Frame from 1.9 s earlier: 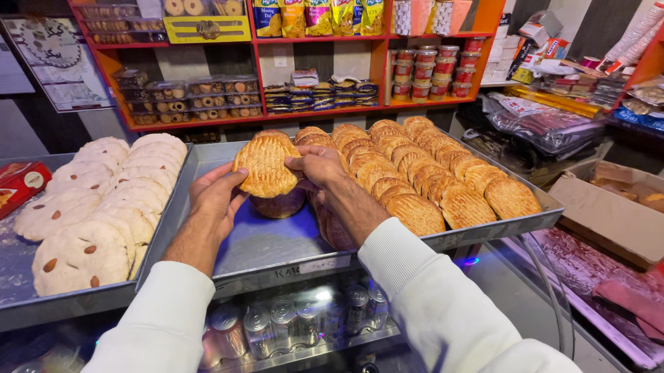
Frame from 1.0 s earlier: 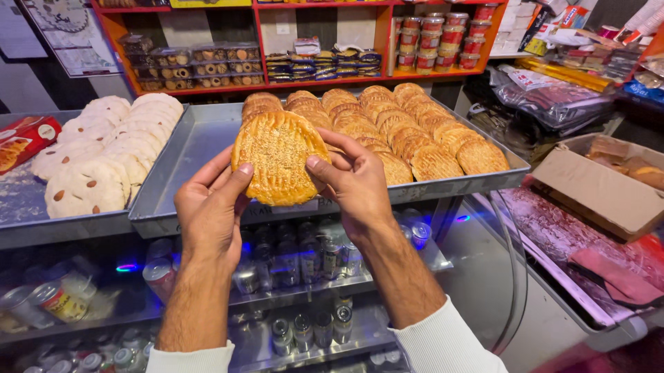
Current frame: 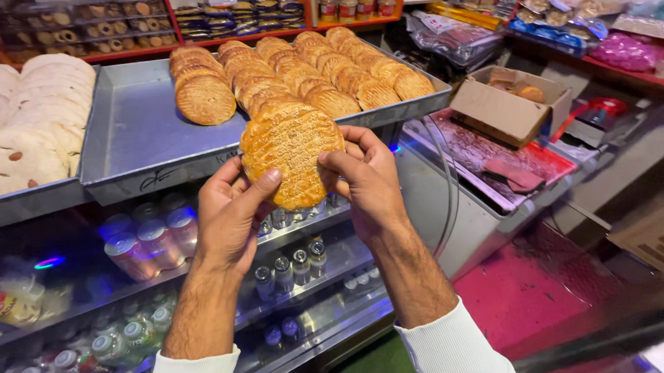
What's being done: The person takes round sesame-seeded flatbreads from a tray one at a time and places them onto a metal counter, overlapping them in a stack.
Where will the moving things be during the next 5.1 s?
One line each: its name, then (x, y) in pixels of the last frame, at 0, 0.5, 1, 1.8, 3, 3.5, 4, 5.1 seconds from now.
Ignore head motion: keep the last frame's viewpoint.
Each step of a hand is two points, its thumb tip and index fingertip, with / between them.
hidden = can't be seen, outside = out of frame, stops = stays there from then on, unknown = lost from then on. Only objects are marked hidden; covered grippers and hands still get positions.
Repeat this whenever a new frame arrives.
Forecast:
round sesame flatbread: (293, 154) (362, 194) (599, 231) outside outside outside outside outside
left hand: (283, 171)/(268, 147) (349, 213)/(329, 176) (593, 251)/(551, 189) outside outside outside outside outside
right hand: (321, 159)/(330, 135) (397, 217)/(417, 179) outside outside outside outside outside outside

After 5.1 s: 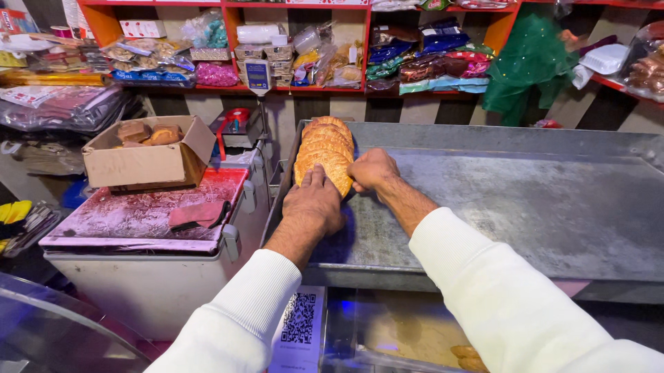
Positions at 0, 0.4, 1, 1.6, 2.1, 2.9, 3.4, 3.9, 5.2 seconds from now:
left hand: (343, 213)/(323, 176) (345, 216)/(323, 177) (349, 176)/(341, 171) (363, 200)/(364, 205) (330, 211)/(327, 246) (106, 372)/(108, 370) outside unknown
right hand: (350, 171)/(349, 172) (358, 165)/(352, 168) (370, 152)/(368, 154) (401, 187)/(394, 188) (404, 192)/(407, 221) (197, 342)/(207, 339) outside unknown

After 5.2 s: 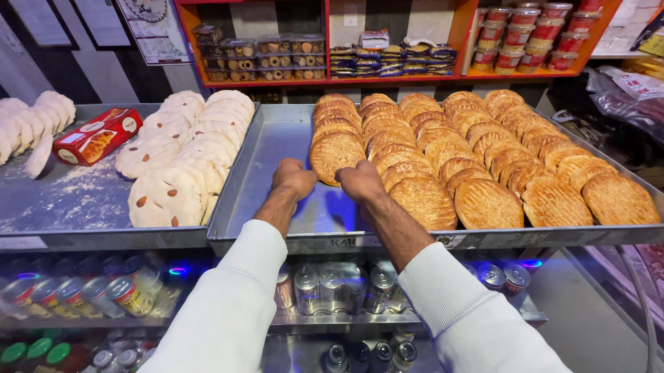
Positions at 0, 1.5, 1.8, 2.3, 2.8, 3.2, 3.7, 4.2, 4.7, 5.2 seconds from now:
round sesame flatbread: (337, 157) (331, 135) (329, 130) (330, 126) (331, 131) (334, 120) (347, 127) (364, 146) (383, 158) (387, 184)
left hand: (313, 178)/(307, 168) (321, 138)/(314, 122) (317, 127)/(312, 117) (326, 139)/(308, 112) (324, 140)/(309, 118) (324, 131)/(307, 103) (328, 147)/(302, 114) (344, 168)/(310, 128) (353, 177)/(323, 141) (359, 182)/(340, 147)
right hand: (333, 180)/(348, 174) (359, 142)/(360, 139) (351, 137)/(355, 137) (350, 135)/(361, 134) (345, 140)/(352, 139) (350, 130)/(355, 129) (358, 140)/(365, 129) (375, 161)/(380, 148) (392, 167)/(396, 154) (412, 181)/(422, 165)

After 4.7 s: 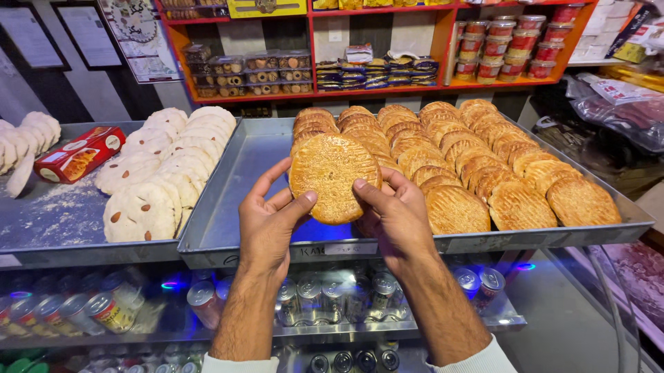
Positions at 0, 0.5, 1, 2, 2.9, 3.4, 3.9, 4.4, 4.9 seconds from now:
round sesame flatbread: (334, 178) (345, 197) (390, 244) outside hidden hidden hidden hidden hidden
left hand: (316, 195)/(289, 160) (319, 200)/(303, 165) (363, 263)/(350, 211) outside unknown
right hand: (354, 184)/(361, 171) (370, 198)/(381, 182) (421, 258)/(437, 244) outside unknown

